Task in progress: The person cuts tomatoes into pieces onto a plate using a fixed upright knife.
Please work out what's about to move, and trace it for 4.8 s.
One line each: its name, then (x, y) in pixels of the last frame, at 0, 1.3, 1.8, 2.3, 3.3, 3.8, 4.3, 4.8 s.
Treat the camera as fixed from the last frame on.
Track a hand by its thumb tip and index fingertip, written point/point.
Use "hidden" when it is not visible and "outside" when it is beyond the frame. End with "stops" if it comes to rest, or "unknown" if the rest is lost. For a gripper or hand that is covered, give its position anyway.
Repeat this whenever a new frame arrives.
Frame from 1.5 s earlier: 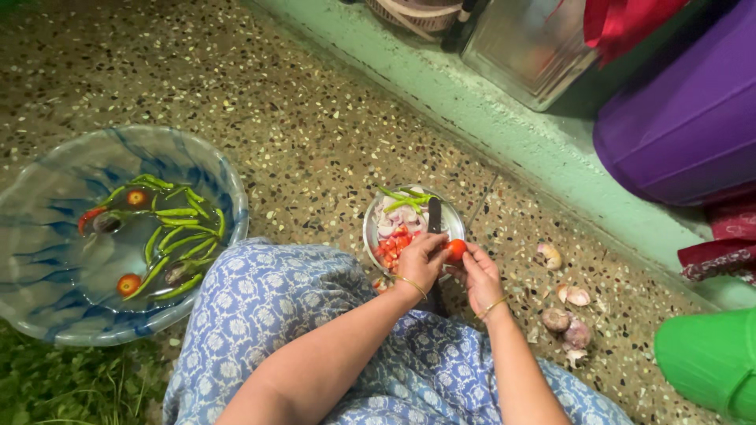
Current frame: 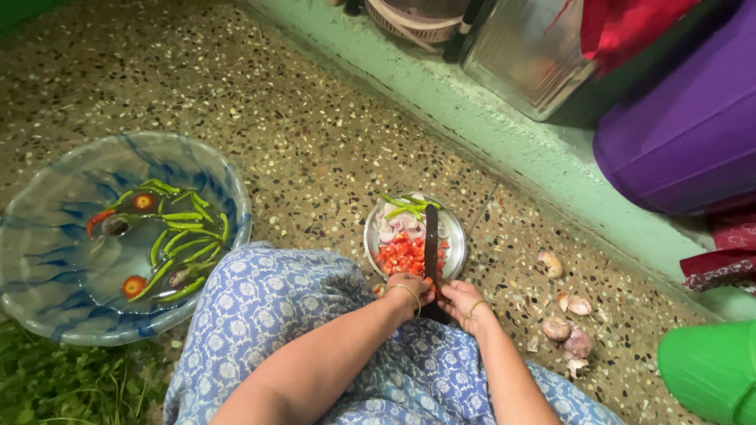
small red tomato: (430, 284) (428, 273) (444, 248) (445, 245) (451, 249) (448, 248) (449, 249) (431, 267)
left hand: (430, 280)/(426, 280) (431, 269)/(429, 263) (442, 256)/(438, 243) (446, 256)/(437, 237) (446, 256)/(445, 239) (444, 253)/(441, 239) (445, 255)/(442, 242) (432, 270)/(429, 264)
right hand: (441, 283)/(437, 285) (442, 269)/(436, 262) (456, 254)/(456, 245) (457, 253)/(454, 241) (463, 251)/(461, 239) (458, 252)/(457, 241) (458, 253)/(456, 242) (442, 271)/(439, 262)

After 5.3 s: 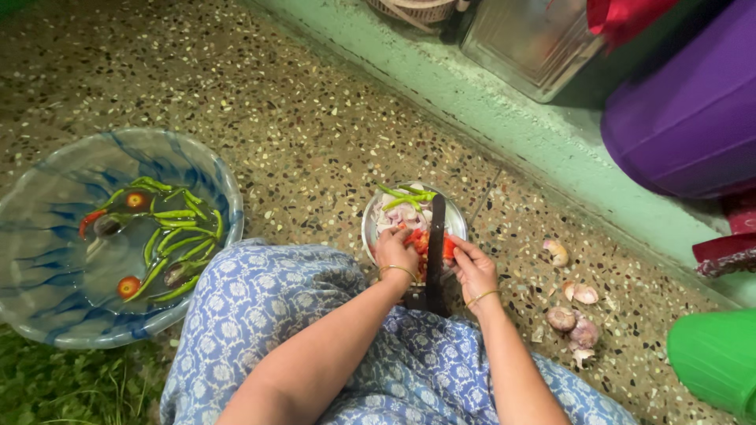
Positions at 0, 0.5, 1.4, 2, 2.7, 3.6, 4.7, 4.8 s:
small red tomato: (448, 247) (447, 239) (429, 254) (447, 242) (444, 244) (430, 260) hidden hidden
left hand: (410, 245)/(409, 232) (448, 249)/(445, 229) (428, 261)/(423, 247) (449, 255)/(446, 231) (447, 252)/(446, 233) (431, 261)/(430, 254) (406, 232)/(407, 224) (414, 236)/(416, 233)
right hand: (457, 251)/(453, 240) (456, 245)/(453, 234) (441, 268)/(437, 258) (456, 247)/(454, 236) (456, 248)/(453, 237) (440, 265)/(437, 257) (459, 262)/(463, 247) (457, 263)/(464, 247)

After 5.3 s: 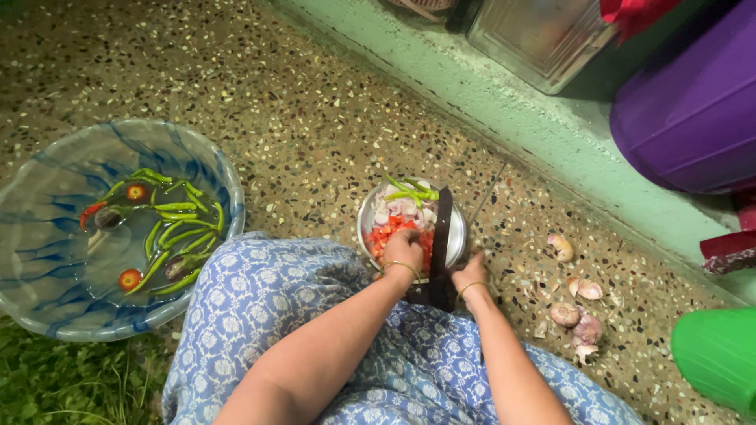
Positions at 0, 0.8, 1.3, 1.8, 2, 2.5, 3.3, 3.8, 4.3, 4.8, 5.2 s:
small red tomato: (130, 280) (130, 280) (131, 256) (133, 227) (194, 222) (369, 210) (503, 243) (469, 248) (458, 254) (455, 254) (452, 249)
left hand: (413, 241)/(417, 233) (293, 178)/(290, 159) (162, 283)/(165, 273) (132, 239)/(128, 216) (105, 235)/(102, 230) (375, 216)/(375, 193) (467, 280)/(461, 271) (449, 261)/(440, 246) (450, 266)/(446, 252) (452, 265)/(446, 251) (449, 257)/(443, 247)
right hand: (451, 270)/(472, 252) (466, 264)/(501, 239) (469, 269)/(487, 246) (476, 267)/(494, 248) (478, 267)/(495, 247) (477, 260)/(493, 239) (513, 246)/(514, 234) (464, 261)/(473, 237) (462, 262)/(464, 239) (461, 261)/(459, 242) (457, 257)/(455, 238)

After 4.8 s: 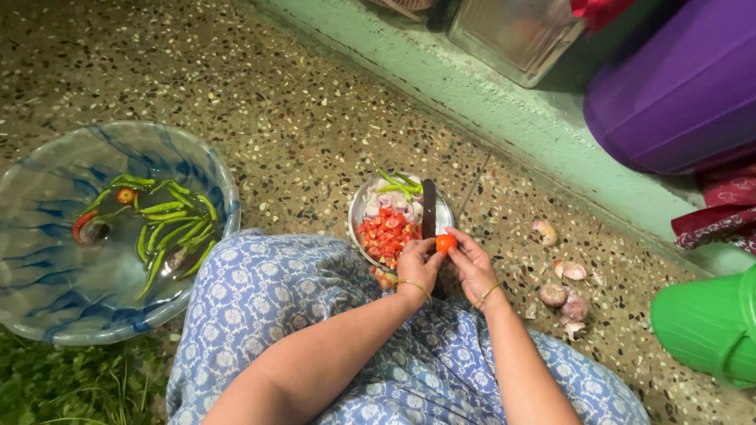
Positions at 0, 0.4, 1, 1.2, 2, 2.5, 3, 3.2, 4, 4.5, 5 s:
small red tomato: (445, 243) (441, 237) (441, 256) (439, 265) (442, 229) (456, 232) (463, 239) (460, 238) (448, 222) (442, 234) (431, 259)
left hand: (443, 254)/(437, 240) (440, 247)/(434, 237) (440, 262)/(431, 260) (438, 269)/(430, 268) (441, 239)/(426, 240) (442, 243)/(431, 241) (395, 279)/(407, 272) (395, 280)/(408, 273) (444, 231)/(443, 216) (439, 240)/(435, 229) (430, 256)/(423, 255)
right hand: (452, 250)/(449, 231) (448, 246)/(445, 227) (450, 259)/(443, 244) (447, 269)/(438, 257) (446, 235)/(439, 227) (457, 232)/(457, 223) (465, 241)/(466, 230) (463, 240)/(464, 228) (457, 229)/(454, 215) (453, 239)/(450, 227) (439, 254)/(432, 251)

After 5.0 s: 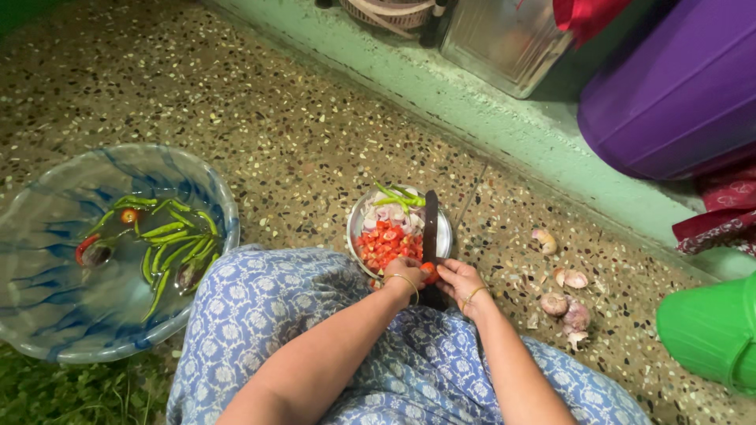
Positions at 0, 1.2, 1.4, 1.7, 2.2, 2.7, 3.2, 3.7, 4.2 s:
small red tomato: (430, 273) (441, 245) (441, 242) (443, 241) (439, 256) (433, 263) (436, 245) (427, 277) (434, 243)
left hand: (430, 269)/(423, 269) (438, 252)/(435, 238) (438, 251)/(435, 236) (443, 251)/(438, 234) (441, 261)/(430, 251) (438, 269)/(425, 258) (438, 253)/(431, 237) (435, 279)/(420, 274) (436, 253)/(430, 234)
right hand: (438, 267)/(432, 264) (452, 244)/(448, 234) (448, 247)/(446, 232) (449, 245)/(446, 233) (447, 256)/(443, 247) (439, 264)/(432, 260) (444, 249)/(440, 236) (437, 280)/(429, 278) (444, 248)/(440, 236)

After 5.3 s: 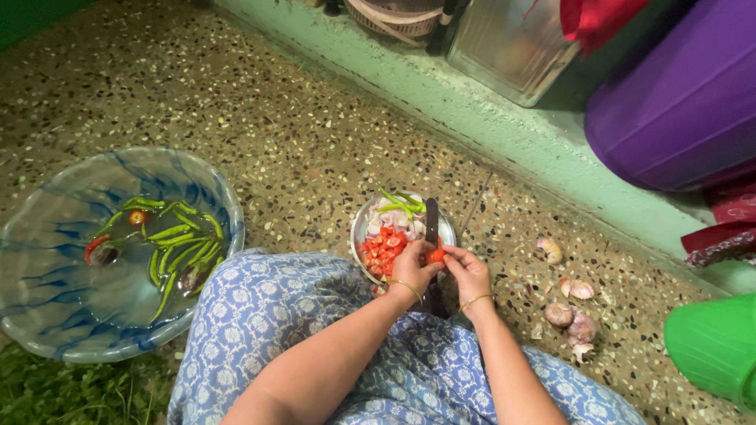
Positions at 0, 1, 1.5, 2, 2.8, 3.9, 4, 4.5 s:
small red tomato: (436, 256) (431, 280) (445, 256) (443, 255) (446, 251) (439, 264) (436, 270) (445, 252)
left hand: (441, 265)/(432, 250) (438, 282)/(430, 274) (439, 257)/(435, 241) (442, 258)/(438, 247) (439, 254)/(439, 241) (438, 263)/(436, 259) (432, 270)/(431, 266) (422, 252)/(422, 240)
right hand: (447, 258)/(443, 250) (442, 280)/(436, 274) (453, 263)/(458, 243) (454, 260)/(452, 249) (450, 261)/(450, 246) (450, 264)/(446, 257) (443, 271)/(440, 266) (452, 255)/(452, 240)

